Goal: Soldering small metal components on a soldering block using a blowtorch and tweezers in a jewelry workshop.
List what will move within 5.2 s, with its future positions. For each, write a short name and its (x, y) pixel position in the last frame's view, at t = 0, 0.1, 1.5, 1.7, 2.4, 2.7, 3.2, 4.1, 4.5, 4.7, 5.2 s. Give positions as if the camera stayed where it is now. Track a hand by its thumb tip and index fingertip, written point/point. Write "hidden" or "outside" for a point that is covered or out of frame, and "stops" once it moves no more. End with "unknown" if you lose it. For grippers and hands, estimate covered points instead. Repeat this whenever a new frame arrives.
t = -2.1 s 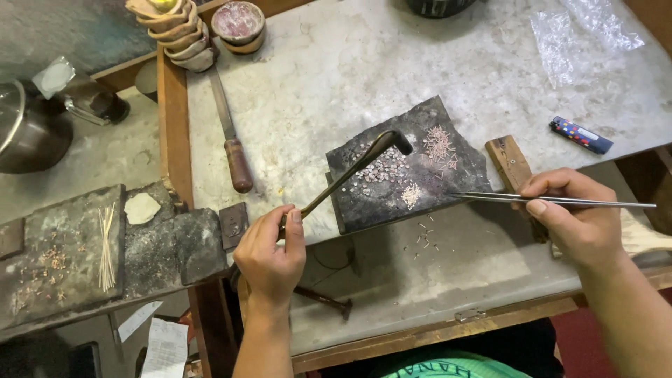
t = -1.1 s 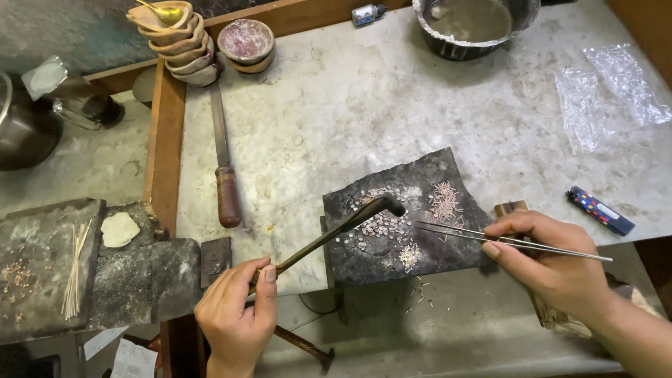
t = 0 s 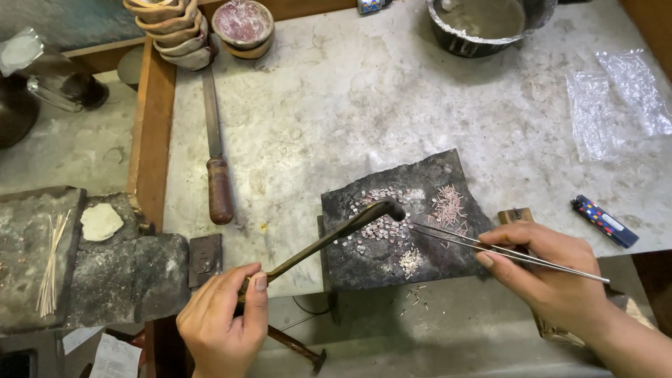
brass blowtorch: (323, 243) (325, 243) (343, 262) (341, 259) (337, 256) (336, 256) (331, 249) (354, 269) (355, 268) (354, 268) (350, 265)
long steel tweezers: (508, 252) (504, 252) (545, 290) (552, 289) (560, 299) (554, 303) (536, 308) (551, 298) (550, 297) (552, 297) (551, 292)
left hand: (260, 274)/(256, 268) (261, 276)/(258, 270) (281, 285)/(278, 278) (277, 284)/(274, 277) (270, 282)/(267, 275) (269, 283)/(267, 275) (264, 281)/(263, 274) (290, 289)/(287, 281) stops
right hand: (484, 258)/(484, 243) (481, 258)/(482, 242) (515, 288)/(516, 278) (525, 286)/(529, 275) (524, 287)/(527, 280) (518, 295)/(523, 287) (499, 302)/(501, 289) (521, 287)/(524, 281) (518, 288)/(523, 281) (524, 287)/(528, 279) (521, 284)/(525, 273)

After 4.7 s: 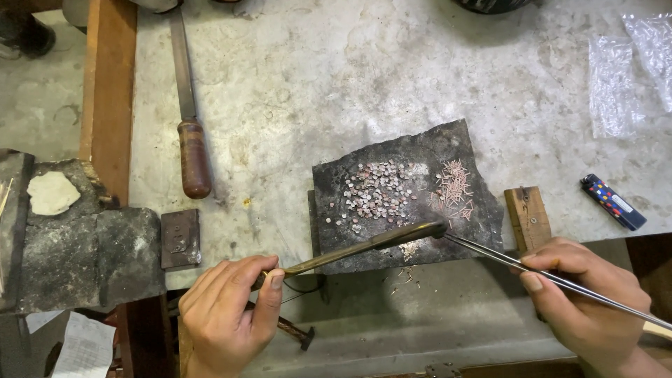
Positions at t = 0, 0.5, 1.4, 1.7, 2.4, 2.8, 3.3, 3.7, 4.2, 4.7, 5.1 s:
brass blowtorch: (351, 250) (345, 246) (341, 244) (338, 240) stops
long steel tweezers: (559, 280) (558, 275) (561, 277) (544, 291) (555, 289) (556, 282) (558, 286) (563, 276) (563, 277) (556, 297) (560, 291)
left hand: (280, 272)/(276, 263) (275, 272)/(272, 262) (272, 271)/(268, 260) (264, 267)/(261, 259) stops
right hand: (529, 270)/(534, 261) (526, 267)/(531, 254) (526, 267)/(529, 255) (511, 279)/(516, 269) (517, 277)/(522, 264) (525, 273)/(528, 261) (527, 275)/(530, 269) (533, 269)/(533, 258) (535, 275)/(533, 264) (520, 283)/(522, 274) (528, 284)/(522, 272)

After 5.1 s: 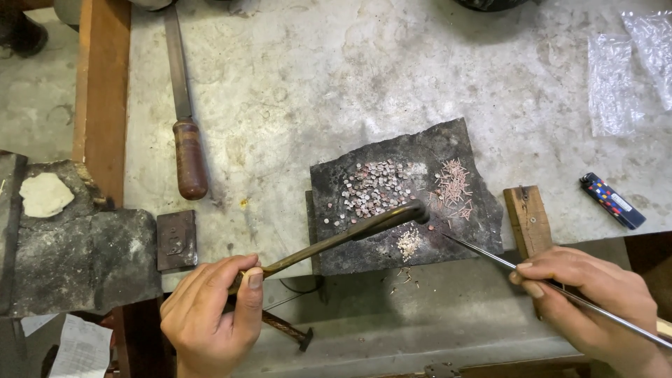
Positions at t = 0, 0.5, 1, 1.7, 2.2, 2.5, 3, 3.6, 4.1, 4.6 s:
long steel tweezers: (560, 290) (563, 277) (559, 274) (568, 273) (516, 308) (512, 305) (496, 304) stops
right hand: (528, 283)/(521, 271) (528, 274)/(524, 261) (529, 269)/(533, 253) (549, 268)/(550, 256) (508, 301)/(515, 292) (501, 299)/(508, 291) (488, 302)/(495, 290) stops

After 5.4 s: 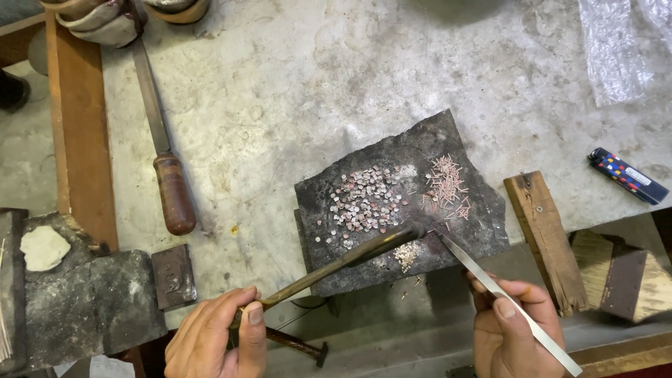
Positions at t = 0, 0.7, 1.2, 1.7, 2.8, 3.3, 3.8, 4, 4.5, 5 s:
long steel tweezers: (508, 302) (506, 303) (508, 305) (512, 305) (506, 300) (507, 300) (508, 300) (508, 300) (508, 300) (523, 318)
right hand: (502, 304)/(505, 287) (502, 305)/(504, 289) (503, 307)/(506, 290) (504, 306)/(507, 288) (501, 305)/(505, 285) (501, 303)/(504, 286) (500, 303)/(506, 286) (499, 302)/(505, 286) (502, 304)/(503, 282) (540, 340)/(533, 310)

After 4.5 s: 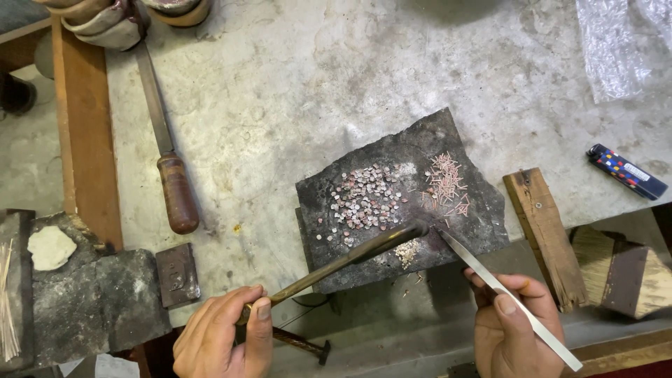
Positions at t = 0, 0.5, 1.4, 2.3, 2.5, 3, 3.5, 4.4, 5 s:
brass blowtorch: (338, 264) (332, 263) (317, 255) (317, 272) (315, 274) (313, 286) (320, 284) (316, 272) (324, 270)
long steel tweezers: (507, 297) (522, 315) (564, 174) (564, 174) (564, 174) (564, 174) (564, 174) (570, 162) (654, 280)
blue lighter with colored dots: (627, 172) (627, 172) (615, 161) (458, 328) (440, 324) (423, 287) (587, 276) (610, 217) (623, 185)
left hand: (264, 296)/(261, 289) (257, 296)/(256, 291) (246, 312)/(242, 300) (238, 333)/(237, 314) (231, 336)/(232, 318) (230, 346)/(231, 324) (234, 348)/(234, 326) (238, 331)/(237, 314) (244, 323)/(242, 309)
right hand: (502, 302)/(502, 280) (540, 337)/(532, 307) (602, 174)/(609, 138) (459, 282)/(418, 285) (443, 285)/(422, 284) (420, 268)/(419, 305) (609, 279)/(541, 253) (570, 151)/(577, 170) outside/(659, 268)

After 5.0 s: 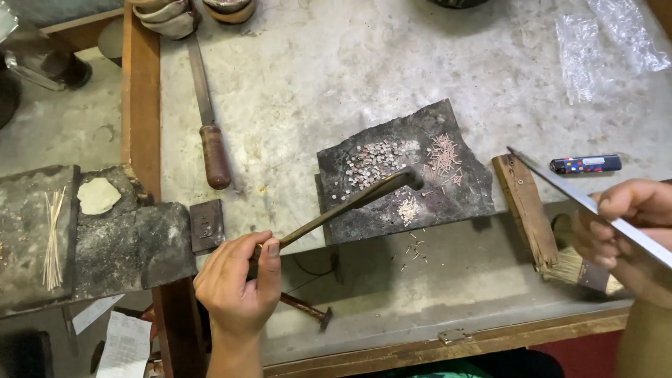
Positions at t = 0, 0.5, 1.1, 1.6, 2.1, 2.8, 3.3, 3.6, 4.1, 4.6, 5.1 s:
brass blowtorch: (339, 209) (347, 212) (353, 211) (354, 210) (351, 212) (335, 202) (323, 199) stops
long steel tweezers: (593, 207) (557, 259) (522, 263) (513, 268) (504, 260) (533, 269) (531, 215) (527, 203) (541, 193) (543, 242) (527, 256)
tiny metal disc: hidden hidden (429, 194) (429, 194) (429, 194) (429, 194) (429, 194) (424, 190) (441, 203) (433, 198) (433, 198)
left hand: (273, 242)/(269, 237) (286, 238)/(281, 235) (292, 237)/(287, 233) (294, 237)/(286, 234) (293, 237)/(288, 233) (274, 236)/(266, 231) (260, 236)/(255, 232) (259, 233)/(255, 231) (263, 233)/(257, 230) stops
right hand: (622, 240)/(604, 212) (540, 252)/(534, 247) (503, 266)/(502, 255) (503, 268)/(504, 256) (499, 263)/(499, 248) (518, 276)/(523, 253) (514, 231)/(502, 215) (513, 218)/(501, 203) (531, 196)/(519, 193) (519, 250)/(515, 230) (504, 256)/(504, 239)

